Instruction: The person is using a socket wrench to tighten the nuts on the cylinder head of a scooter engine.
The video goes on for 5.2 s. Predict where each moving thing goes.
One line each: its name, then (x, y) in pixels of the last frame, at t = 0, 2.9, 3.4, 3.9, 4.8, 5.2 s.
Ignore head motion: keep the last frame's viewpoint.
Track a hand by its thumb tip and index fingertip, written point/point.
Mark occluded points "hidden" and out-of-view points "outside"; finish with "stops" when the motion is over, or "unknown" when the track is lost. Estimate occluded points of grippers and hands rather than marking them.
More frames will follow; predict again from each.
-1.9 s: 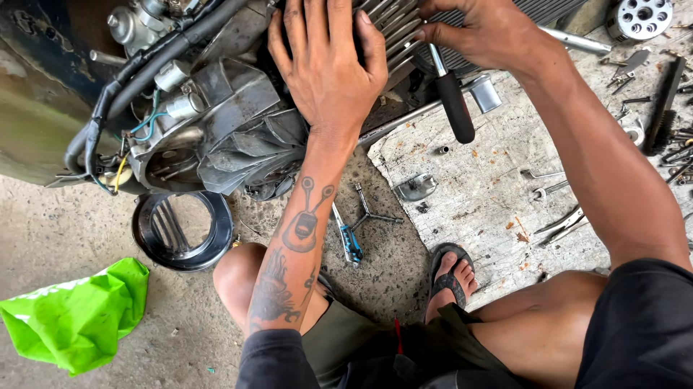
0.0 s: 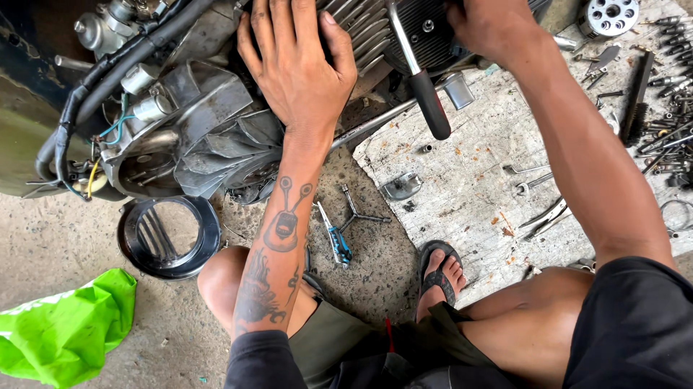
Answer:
ratchet wrench with black and red handle: (416, 73) (416, 73) (416, 73) (416, 73) (410, 64) (438, 39)
metal T-handle socket wrench: (563, 42) outside hidden hidden hidden hidden
right hand: (461, 13)/(465, 8) outside unknown

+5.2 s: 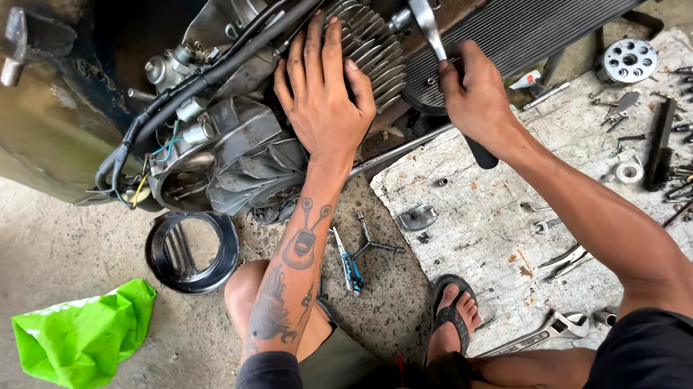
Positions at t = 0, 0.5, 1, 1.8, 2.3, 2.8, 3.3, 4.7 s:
ratchet wrench with black and red handle: (453, 86) (457, 78) (427, 78) (427, 71) (420, 63) (412, 66) (431, 43) (421, 46)
small chrome socket: (400, 19) (394, 3) (366, 10) hidden hidden hidden hidden hidden
left hand: (350, 58)/(340, 13) (353, 56)/(341, 12) (351, 57)/(343, 13) (341, 35)/outside (353, 37)/outside (359, 32)/outside (353, 19)/outside (352, 18)/outside
right hand: (444, 67)/(442, 60) (451, 49)/(451, 19) (417, 60)/(406, 21) (415, 58)/(414, 48) (406, 43)/(406, 44) (407, 68)/(403, 11) (424, 11)/(418, 12) (411, 72)/(412, 11)

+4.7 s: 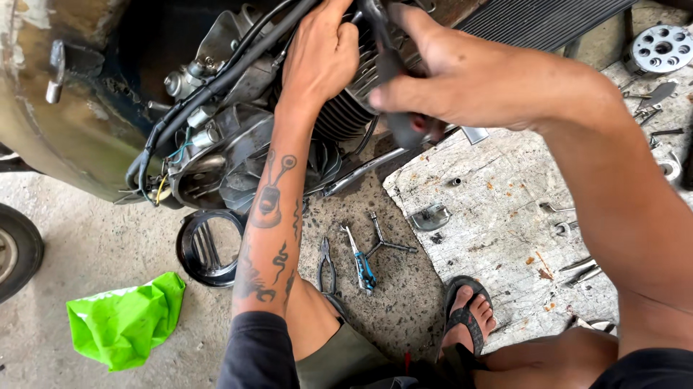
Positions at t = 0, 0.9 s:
ratchet wrench with black and red handle: (391, 67) (449, 81)
right hand: (388, 89)/(395, 30) (432, 38)/(427, 15)

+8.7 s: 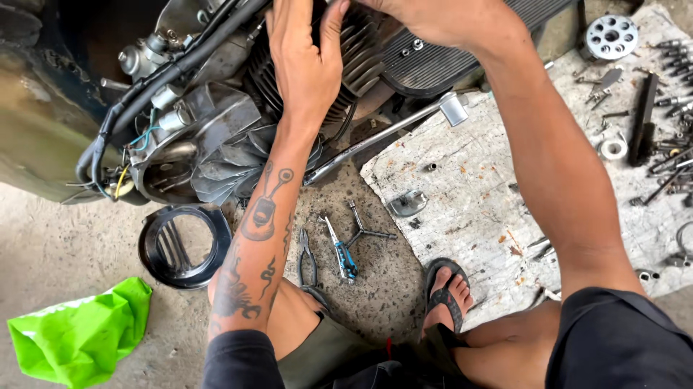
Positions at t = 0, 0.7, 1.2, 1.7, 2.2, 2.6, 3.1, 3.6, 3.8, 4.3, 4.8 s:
small chrome socket: hidden (327, 6) (330, 4) outside outside outside outside stops
left hand: outside outside (270, 3)/outside (275, 4)/outside (270, 8)/outside (271, 9)/outside (273, 11)/outside (285, 16)/outside (284, 16)/outside (287, 16)/outside (296, 28)/outside

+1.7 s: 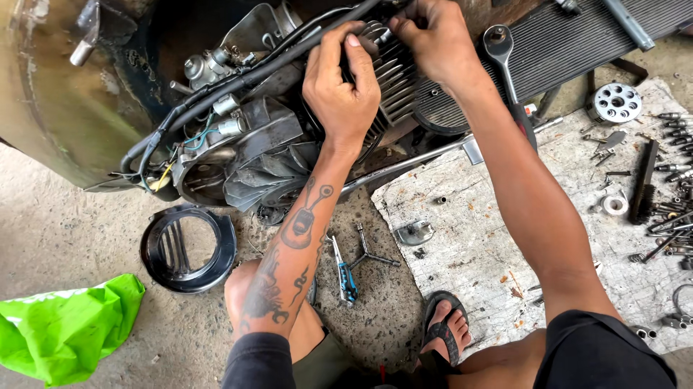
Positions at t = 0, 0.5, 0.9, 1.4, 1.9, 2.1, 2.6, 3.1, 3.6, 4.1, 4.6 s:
left hand: (353, 32)/(369, 20) (347, 35)/(363, 19) (348, 36)/(365, 25) (347, 37)/(363, 20) (356, 43)/(390, 23) (355, 43)/(392, 30) (356, 44)/(394, 29) (360, 54)/(388, 13) (353, 53)/(379, 18) (353, 47)/(384, 20) (350, 49)/(380, 28)

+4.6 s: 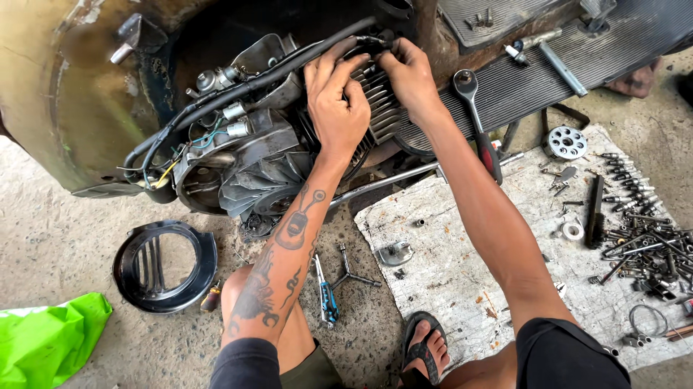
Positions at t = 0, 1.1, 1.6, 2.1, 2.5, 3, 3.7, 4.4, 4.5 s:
right hand: (381, 54)/(383, 61) (385, 56)/(386, 64) (391, 65)/(385, 56) (385, 57)/(384, 51) (387, 57)/(391, 45) stops

